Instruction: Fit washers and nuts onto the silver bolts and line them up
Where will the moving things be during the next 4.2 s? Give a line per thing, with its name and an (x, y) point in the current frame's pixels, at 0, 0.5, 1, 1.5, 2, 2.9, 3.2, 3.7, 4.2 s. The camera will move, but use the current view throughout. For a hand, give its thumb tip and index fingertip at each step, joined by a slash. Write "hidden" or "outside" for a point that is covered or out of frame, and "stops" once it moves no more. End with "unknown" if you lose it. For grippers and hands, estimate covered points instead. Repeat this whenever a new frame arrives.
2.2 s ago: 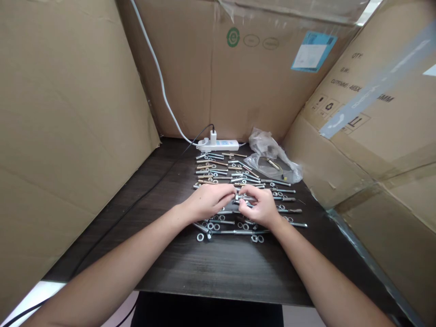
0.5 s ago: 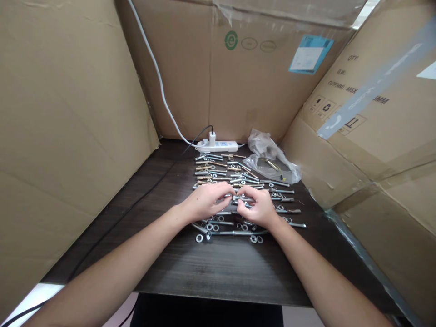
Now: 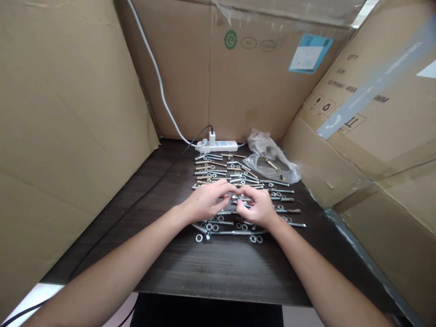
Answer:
silver bolt: (243, 200) (242, 200) (242, 200) (239, 197) stops
silver hex nut: (234, 198) (234, 198) (233, 196) (225, 190) (224, 194) hidden hidden hidden hidden
left hand: (229, 199)/(236, 195) (230, 197)/(227, 206) (230, 202)/(233, 199) (227, 190)/(226, 196) (227, 190)/(226, 197) (227, 200)/(225, 202) (228, 185)/(227, 201) (236, 190)/(228, 199) (236, 192)/(232, 197)
right hand: (238, 203)/(237, 199) (238, 203)/(237, 200) (238, 202)/(238, 199) (236, 199)/(233, 194) (231, 198)/(226, 191) (237, 198)/(232, 195) (235, 197)/(231, 194) (234, 198)/(232, 196) (243, 202)/(239, 193)

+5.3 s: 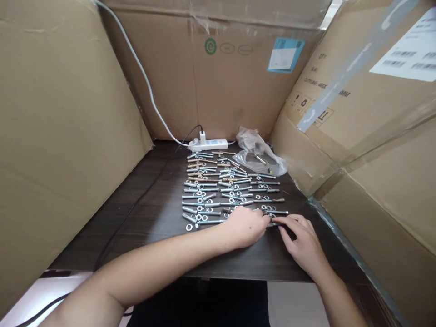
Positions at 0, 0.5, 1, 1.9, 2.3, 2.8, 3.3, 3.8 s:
silver bolt: (212, 223) (212, 223) (212, 223) (212, 223) (212, 223) (212, 223) (210, 223) (215, 206)
silver metal sleeve: (189, 218) (189, 218) (189, 218) (189, 218) (189, 218) (191, 212) (193, 207) (195, 201)
left hand: (266, 228)/(263, 225) (289, 257)/(287, 253) (290, 238)/(294, 229) (203, 179)/(207, 183) (189, 193)/(194, 197) (186, 222)/(189, 223) (188, 219)/(187, 221) (193, 207)/(194, 208)
right hand: (281, 228)/(273, 220) (297, 223)/(295, 212) (297, 222)/(293, 213) (293, 222)/(291, 216) (227, 201)/(221, 201) (212, 222)/(212, 222) (212, 223)/(212, 225) (215, 209)/(214, 208)

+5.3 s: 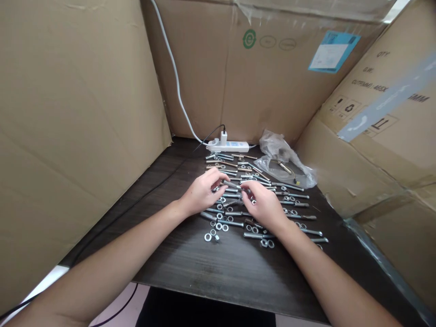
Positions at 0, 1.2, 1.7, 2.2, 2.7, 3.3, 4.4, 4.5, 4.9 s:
silver bolt: (236, 187) (239, 194) (242, 194) (246, 195) (243, 197) (242, 195) (243, 200) (244, 200) (245, 203)
silver metal sleeve: (227, 183) (233, 194) (236, 192) (239, 194) (237, 196) (236, 194) (239, 198) (240, 199) (241, 203)
flat silver washer: (208, 237) (208, 237) (208, 237) (208, 237) (217, 216) (228, 190) (235, 197) (236, 199) (237, 202)
left hand: (226, 187)/(229, 184) (233, 198)/(235, 196) (232, 198)/(233, 195) (209, 238)/(211, 240) (204, 241)/(200, 243) (232, 196)/(229, 197) (233, 201)/(234, 200) (234, 204)/(237, 201) (224, 212)/(225, 211)
right hand: (244, 194)/(240, 191) (241, 200)/(235, 193) (243, 198)/(246, 205) (243, 199)/(247, 206) (241, 202)/(244, 207) (241, 200)/(245, 207) (238, 205)/(243, 210) (237, 206)/(237, 204) (238, 209)/(237, 204)

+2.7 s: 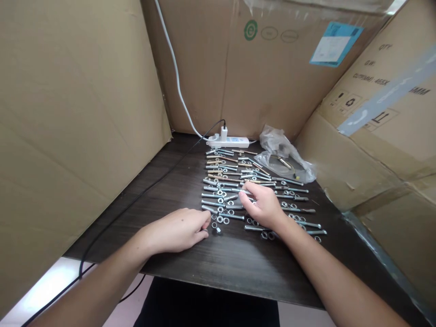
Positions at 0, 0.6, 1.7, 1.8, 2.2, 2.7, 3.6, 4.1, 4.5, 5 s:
silver metal sleeve: (238, 189) (237, 187) (240, 192) (241, 192) (241, 196) (242, 197) (246, 191) (246, 189) (246, 189) (246, 193)
flat silver washer: (219, 208) (229, 183) (235, 190) (237, 191) (238, 195) (238, 196) (243, 189) (242, 187) (243, 187) (243, 191)
thin silver washer: (214, 224) (214, 224) (214, 224) (214, 224) (214, 224) (216, 224) (239, 189) (238, 186) (238, 187) (241, 190)
left hand: (206, 233)/(202, 234) (233, 189)/(230, 190) (234, 194)/(235, 193) (235, 196)/(238, 194) (225, 204)/(226, 204) (214, 230)/(213, 231) (238, 190)/(238, 193) (236, 187)/(238, 188) (235, 188)/(237, 188) (238, 195)/(240, 192)
right hand: (241, 195)/(245, 200) (242, 193)/(246, 200) (239, 197)/(244, 203) (238, 199)/(238, 197) (238, 201)/(238, 197) (236, 203)/(237, 198) (241, 195)/(241, 191) (242, 195)/(242, 191) (242, 195)/(243, 191) (241, 196)/(237, 192)

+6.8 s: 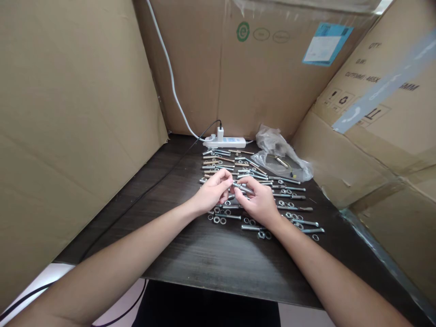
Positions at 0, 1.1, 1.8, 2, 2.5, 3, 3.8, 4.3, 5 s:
left hand: (235, 179)/(230, 184) (234, 182)/(226, 194) (230, 183)/(232, 184) (234, 182)/(229, 195) (231, 182)/(231, 187) (227, 190)/(233, 181) (236, 186)/(228, 197) (235, 191)/(235, 190) (235, 190)/(236, 188)

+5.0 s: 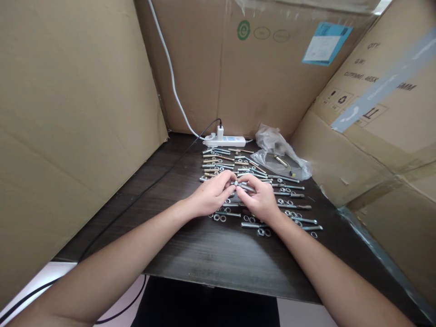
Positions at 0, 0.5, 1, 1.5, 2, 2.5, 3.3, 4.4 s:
left hand: (235, 188)/(236, 186) (236, 184)/(230, 194) (235, 188)/(235, 189) (236, 185)/(231, 194) (236, 185)/(234, 190) (236, 188)/(236, 187) (235, 188)/(236, 187) (238, 184)/(230, 195)

